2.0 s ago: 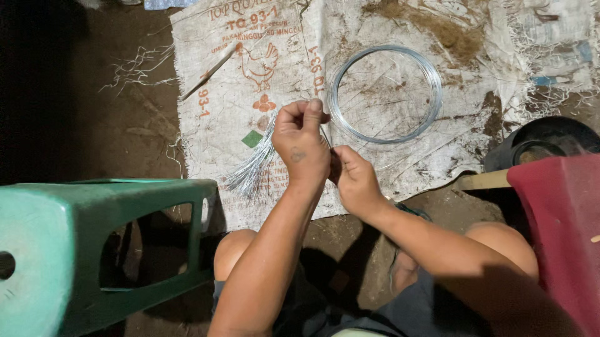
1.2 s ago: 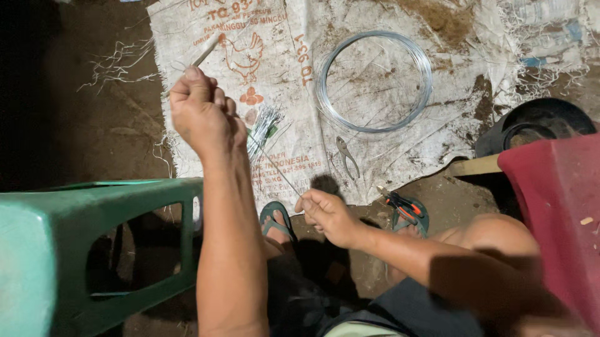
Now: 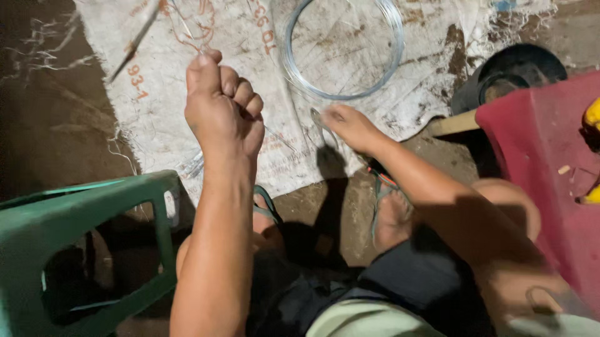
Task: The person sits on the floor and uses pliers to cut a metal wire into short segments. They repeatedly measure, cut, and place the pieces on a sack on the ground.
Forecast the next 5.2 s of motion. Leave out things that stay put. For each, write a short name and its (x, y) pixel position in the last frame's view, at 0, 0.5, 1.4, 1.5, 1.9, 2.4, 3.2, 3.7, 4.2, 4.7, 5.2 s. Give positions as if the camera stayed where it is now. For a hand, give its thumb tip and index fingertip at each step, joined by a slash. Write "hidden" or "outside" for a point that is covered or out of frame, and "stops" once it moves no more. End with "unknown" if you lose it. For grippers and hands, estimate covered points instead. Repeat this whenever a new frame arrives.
thin silver wire strands: (214, 80) (181, 60) (206, 61) (203, 53) (218, 80) (217, 88) (217, 85) (217, 86) (216, 86) (184, 59) (267, 63)
black and orange wire cutters: (378, 172) (369, 171) (325, 150) (315, 166) (307, 173) (305, 173) (303, 173) (303, 174) (303, 174) (311, 165) (363, 149)
left hand: (205, 60)/(218, 57) (179, 67)/(188, 60) (216, 53)/(217, 50) (211, 52)/(212, 51) (208, 63)/(209, 59) (204, 68)/(206, 66) (201, 68)/(206, 64) (200, 65)/(206, 64) (200, 67)/(208, 66) (189, 57)/(198, 56) (270, 66)/(274, 60)
right hand: (327, 123)/(325, 117) (372, 177)/(380, 174) (338, 169)/(323, 149) (324, 184)/(312, 164) (320, 196)/(307, 177) (321, 189)/(308, 170) (320, 191)/(307, 171) (320, 191)/(308, 173) (318, 190)/(310, 175) (323, 183)/(318, 163) (359, 160)/(375, 139)

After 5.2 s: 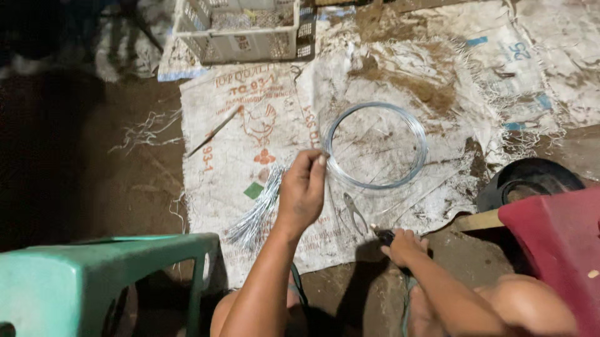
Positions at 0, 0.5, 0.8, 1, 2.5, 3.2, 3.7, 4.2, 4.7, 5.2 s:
thin silver wire strands: (321, 157) (400, 178) (399, 178) (381, 190) (313, 153) (370, 192) (368, 203) (367, 203) (366, 202) (365, 193)
black and orange wire cutters: (386, 236) (391, 251) stops
gray metal pliers: (353, 212) (353, 212) (353, 212) (353, 212) (359, 178) (387, 191) (377, 203) (378, 200) (377, 200) (376, 193)
left hand: (323, 159)/(326, 156) (346, 201)/(356, 194) (356, 203)/(358, 195) (378, 193)/(379, 193) (312, 160)/(314, 159) (362, 197)/(367, 202) (364, 209)/(364, 218) (363, 207)/(361, 214) (362, 203)/(361, 212) (361, 195)/(364, 201)
right hand: (382, 248)/(397, 230) (469, 136)/(461, 125) (440, 156)/(433, 155) (387, 182)/(385, 183) (349, 180)/(347, 182) (389, 204)/(376, 169) (365, 216)/(367, 181) (363, 210)/(368, 179) (371, 201)/(368, 181) (379, 195)/(368, 180)

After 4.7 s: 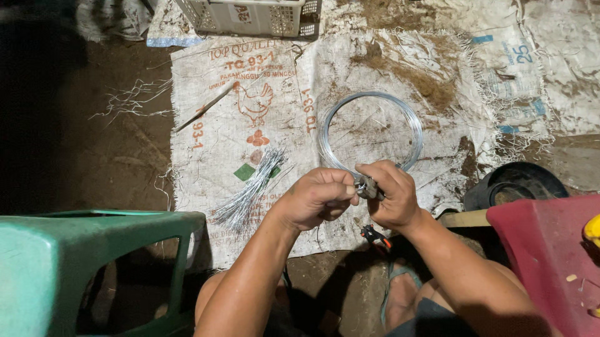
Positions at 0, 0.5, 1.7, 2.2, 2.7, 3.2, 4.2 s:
thin silver wire strands: (356, 188) (355, 178) (350, 160) (317, 148) (285, 140) (255, 148) (306, 189)
gray metal pliers: (368, 187) (367, 179) (361, 168) (362, 162) (343, 187) (342, 232) hidden
left hand: (352, 189)/(350, 198) (351, 180)/(353, 187) (347, 166)/(346, 163) (315, 143)/(321, 144) (284, 137)/(289, 138) (241, 131)/(248, 139) (274, 135)/(282, 139)
right hand: (360, 186)/(360, 166) (369, 181)/(359, 165) (369, 174)/(359, 151) (359, 177)/(350, 171) (339, 199)/(348, 195) (339, 238)/(348, 233) (329, 205)/(316, 210)

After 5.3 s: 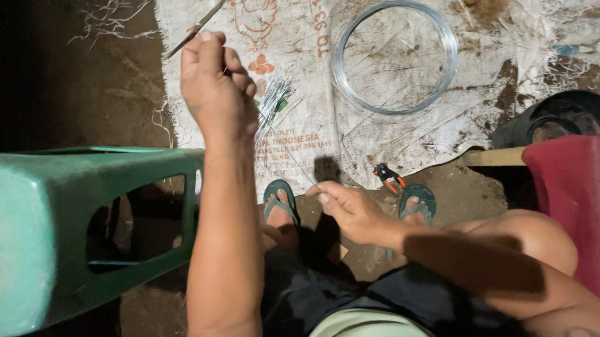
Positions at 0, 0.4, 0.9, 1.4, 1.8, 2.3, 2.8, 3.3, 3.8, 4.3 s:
thin silver wire strands: (267, 136) (268, 121) (276, 120) (354, 98) (383, 121) (365, 110) (327, 95) (290, 121) (279, 131) (275, 127)
left hand: (205, 34)/(215, 42) (205, 32)/(217, 41) (216, 38)/(232, 54) (353, 90)/(351, 80) (382, 122)/(407, 87) (370, 99)/(379, 100) (321, 75)/(331, 78) (250, 45)/(262, 43) (219, 47)/(230, 44) (221, 39)/(235, 36)
right hand: (321, 199)/(309, 195) (323, 193)/(314, 190) (326, 185)/(320, 187) (382, 120)/(376, 90) (406, 128)/(399, 126) (380, 130)/(371, 138) (357, 155)/(351, 159) (340, 202)/(335, 207) (337, 218)/(335, 225) (331, 221)/(330, 228)

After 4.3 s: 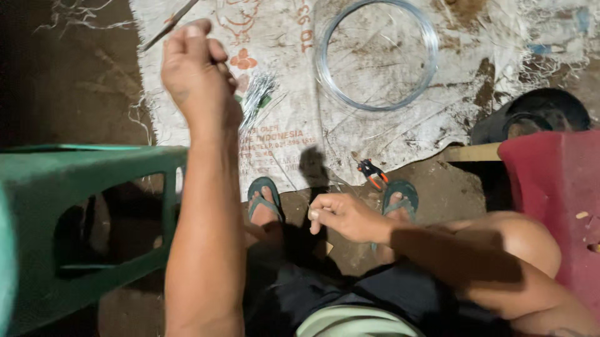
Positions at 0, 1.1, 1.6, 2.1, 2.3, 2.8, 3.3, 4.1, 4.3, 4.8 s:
thin silver wire strands: (251, 122) (223, 56) (236, 43) (230, 48) (256, 86) (307, 105) (315, 108) (315, 108) (315, 107) (307, 108)
left hand: (190, 31)/(205, 28) (195, 7)/(208, 9) (215, 12)/(227, 12) (205, 11)/(220, 10) (235, 18)/(249, 19) (291, 52)/(303, 45) (305, 62)/(313, 56) (309, 68)/(315, 63) (311, 67)/(316, 62) (291, 52)/(298, 54)
right hand: (313, 215)/(312, 222) (389, 132)/(384, 123) (395, 69)/(390, 66) unknown

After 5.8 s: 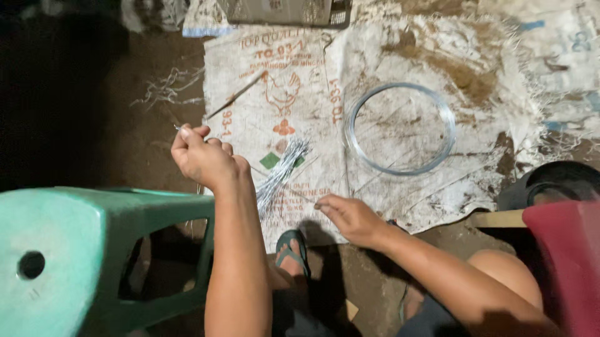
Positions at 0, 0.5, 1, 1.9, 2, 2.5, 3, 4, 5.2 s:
thin silver wire strands: (255, 173) (302, 168) (358, 142) (287, 170) (286, 170) (276, 178) (292, 173) (371, 200) (365, 200)
left hand: (185, 131)/(188, 129) (245, 121)/(255, 114) (360, 148)/(372, 148) (238, 108)/(248, 102) (234, 109)/(244, 104) (202, 120)/(207, 117) (215, 125)/(219, 127) (356, 206)/(366, 201) (352, 194)/(352, 191)
right hand: (325, 209)/(319, 208) (334, 192)/(327, 196) (369, 160)/(362, 170) (341, 218)/(335, 221) (341, 217)/(336, 221) (344, 214)/(341, 217) (349, 196)/(349, 199) (376, 204)/(374, 206) (383, 202)/(379, 201)

